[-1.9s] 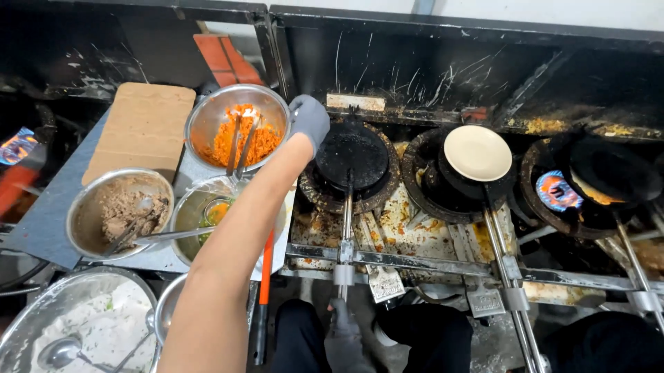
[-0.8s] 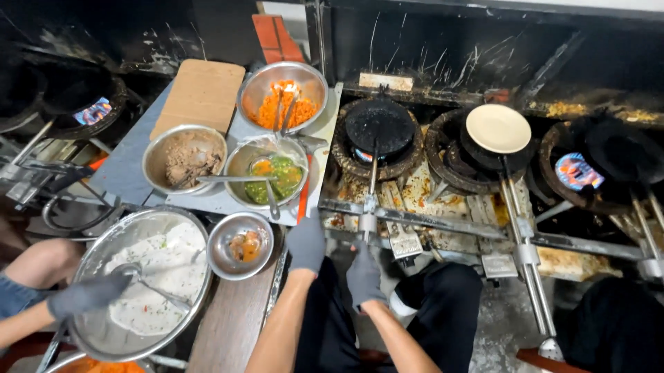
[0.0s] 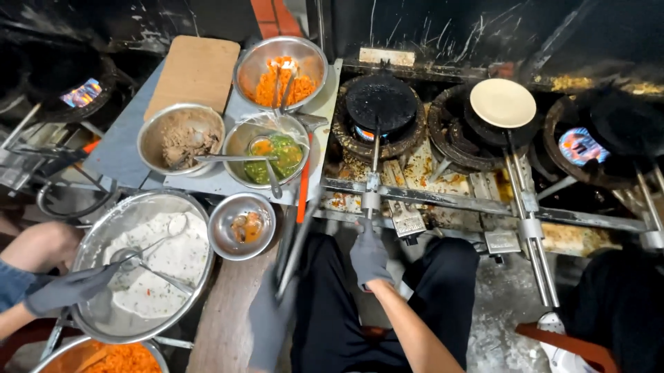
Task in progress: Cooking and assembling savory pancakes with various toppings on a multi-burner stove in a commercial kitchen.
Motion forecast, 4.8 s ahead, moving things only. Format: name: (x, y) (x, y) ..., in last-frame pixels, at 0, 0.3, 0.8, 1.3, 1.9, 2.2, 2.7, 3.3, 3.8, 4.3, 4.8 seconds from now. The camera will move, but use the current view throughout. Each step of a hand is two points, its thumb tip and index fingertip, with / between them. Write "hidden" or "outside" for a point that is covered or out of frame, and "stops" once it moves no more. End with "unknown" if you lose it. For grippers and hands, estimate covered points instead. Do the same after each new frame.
long dark metal tongs: (294, 254) (250, 317) (246, 301) stops
left hand: (292, 285)/(273, 267) (277, 312)/(262, 302) (320, 302)/(306, 286) (371, 257)/(371, 251) (372, 256)/(370, 249) (372, 257)/(371, 249) (374, 254)/(366, 246) stops
right hand: (360, 235)/(360, 221) (359, 236)/(359, 221) (361, 225)/(386, 199) (361, 213)/(385, 194) (359, 213)/(382, 201) (357, 210)/(382, 199) (354, 205)/(381, 203) stops

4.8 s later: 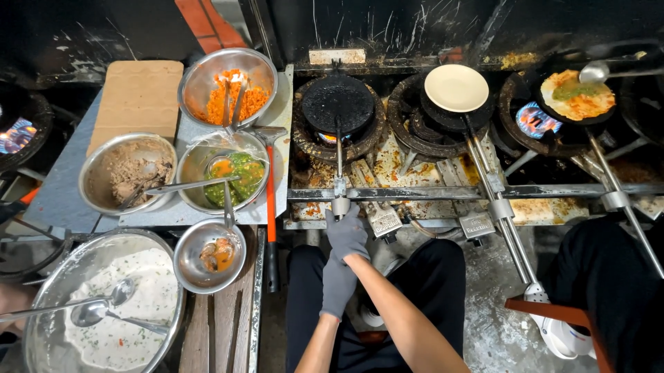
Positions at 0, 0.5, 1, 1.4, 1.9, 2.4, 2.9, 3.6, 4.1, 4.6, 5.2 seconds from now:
black hinged pan lid with long steel handle: (338, 106) (338, 106) (338, 106) (338, 106) (338, 106) (338, 106) (338, 106) (338, 106) (338, 106) (332, 105) (324, 97)
metal handle locking sleeve: (340, 207) (340, 207) (340, 207) (340, 207) (341, 209) (340, 210) (337, 239) (337, 316) hidden hidden hidden
orange-handled spatula: (271, 204) (271, 204) (271, 204) (271, 204) (271, 204) (271, 204) (271, 204) (271, 204) (277, 206) (295, 224) (303, 211)
left hand: (355, 260)/(348, 249) (355, 258)/(347, 251) (355, 259)/(348, 252) (355, 260)/(350, 249) (346, 254)/(341, 246) (346, 250)/(345, 258) (353, 253)/(333, 246) (345, 317)/(333, 295) (287, 260)/(268, 247) (298, 288)/(283, 267) (300, 276)/(292, 258)
right hand: (327, 211)/(355, 206) (327, 211)/(354, 207) (327, 212)/(354, 207) (326, 210)/(352, 210) (325, 195)/(330, 209) (329, 195)/(331, 213) (331, 215)/(339, 218) (333, 211)/(336, 213) (324, 266)/(329, 249) (322, 286)/(337, 284) (312, 262)/(328, 264)

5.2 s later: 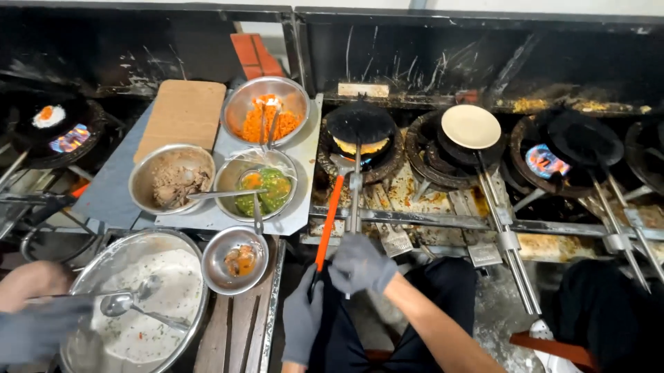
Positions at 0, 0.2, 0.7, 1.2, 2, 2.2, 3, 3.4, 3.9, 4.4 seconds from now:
black hinged pan lid with long steel handle: (359, 122) (362, 110) (352, 95) (344, 88) (352, 79) (357, 80) (363, 80) (372, 72) (362, 75) (371, 72)
orange-handled spatula: (329, 223) (336, 213) (333, 178) (334, 153) (350, 136) (349, 138) (360, 173) (327, 173) (351, 166) (350, 172)
golden pancake with carrot topping: (360, 146) (360, 146) (359, 115) (360, 107) (361, 105) (364, 105) (368, 118) (325, 104) (360, 122) (362, 118)
left hand: (320, 282)/(314, 264) (327, 268)/(322, 252) (321, 219)/(319, 209) (317, 184)/(318, 182) (346, 163)/(345, 166) (343, 169)/(342, 165) (345, 214)/(354, 216) (327, 221)/(332, 216) (351, 220)/(338, 206) (347, 225)/(335, 212)
right hand: (335, 269)/(350, 272) (351, 225)/(361, 229) (359, 63)/(373, 89) (356, 49)/(366, 61) (369, 46)/(370, 41) (368, 38)/(370, 39) (378, 39)/(381, 52) (373, 16)/(383, 24) (366, 11)/(371, 3) (371, 17)/(377, 22)

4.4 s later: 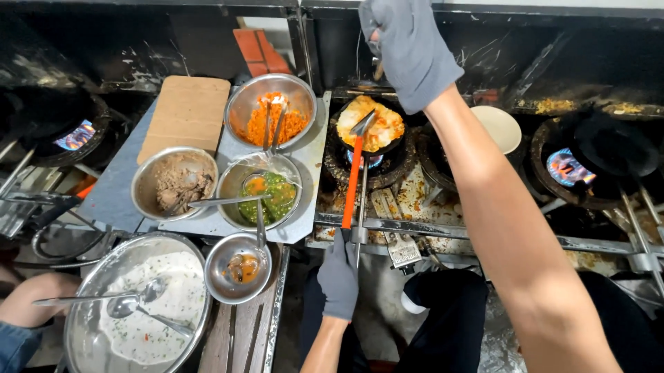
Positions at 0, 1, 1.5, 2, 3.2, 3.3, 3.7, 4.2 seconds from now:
black hinged pan lid with long steel handle: (373, 78) (354, 87) (355, 90) (354, 90) (370, 64) (371, 60) (368, 62) (365, 65)
orange-handled spatula: (352, 186) (299, 199) stops
small steel ladle: (259, 210) (252, 208) (239, 198) (231, 217) (332, 123) (340, 117) (340, 96) (343, 107)
left hand: (349, 244)/(336, 230) (271, 228)/(255, 222) (234, 196)/(233, 190) (191, 225)/(207, 223) (297, 119)/(307, 129) (314, 111)/(319, 119) (342, 99)/(338, 95) (331, 109)/(333, 110)
right hand: (371, 31)/(378, 36) (368, 76)/(390, 95) (372, 81)/(394, 94) (384, 82)/(400, 103) (375, 5)/(376, 14) (369, 0)/(372, 12) outside (378, 36)/(376, 26)

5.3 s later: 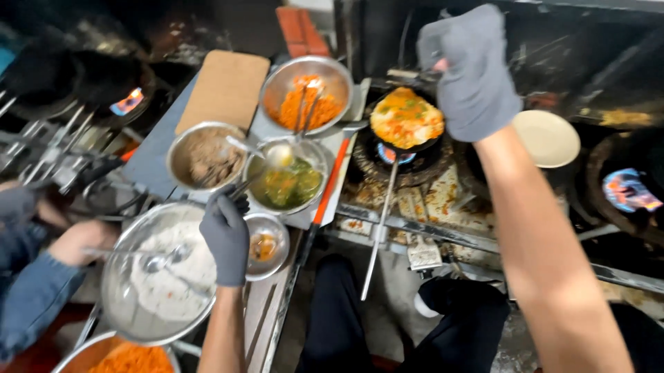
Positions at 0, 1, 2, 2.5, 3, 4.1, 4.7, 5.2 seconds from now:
black hinged pan lid with long steel handle: (415, 73) (425, 73) hidden hidden hidden hidden (409, 98) (424, 118)
small steel ladle: (259, 172) (313, 142) (371, 122) (406, 120) (394, 126) (400, 131) (375, 123) (324, 163)
left hand: (230, 193)/(241, 187) (269, 150)/(284, 147) (362, 125)/(363, 122) (405, 113)/(405, 113) (390, 126)/(391, 125) (403, 130)/(404, 128) (373, 142)/(372, 130) (300, 202)/(308, 188)
right hand: (434, 55)/(432, 56) (437, 49)/(448, 65) (433, 37)/(443, 44) (449, 42)/(455, 50) (442, 63)/(459, 67) (412, 82)/(425, 89) (405, 99)/(413, 113) (380, 252)/(386, 257)

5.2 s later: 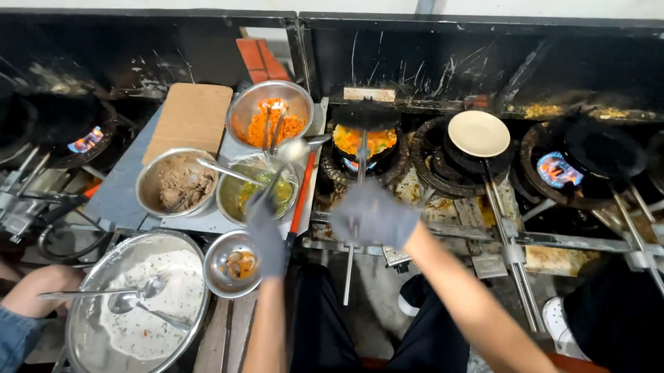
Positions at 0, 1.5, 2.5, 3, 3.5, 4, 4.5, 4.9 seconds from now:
black hinged pan lid with long steel handle: (365, 116) (358, 141) stops
small steel ladle: (282, 168) (249, 216) stops
left hand: (262, 204)/(269, 191) (339, 293)/(346, 310) (299, 259)/(281, 242) (293, 286)/(278, 272) (296, 284)/(281, 270) stops
right hand: (341, 231)/(347, 233) (348, 299)/(334, 264) (343, 278)/(341, 277) (343, 275)/(347, 271) (357, 287)/(360, 281) (340, 288)/(345, 289) (341, 283)/(345, 283) (342, 283)/(345, 283)

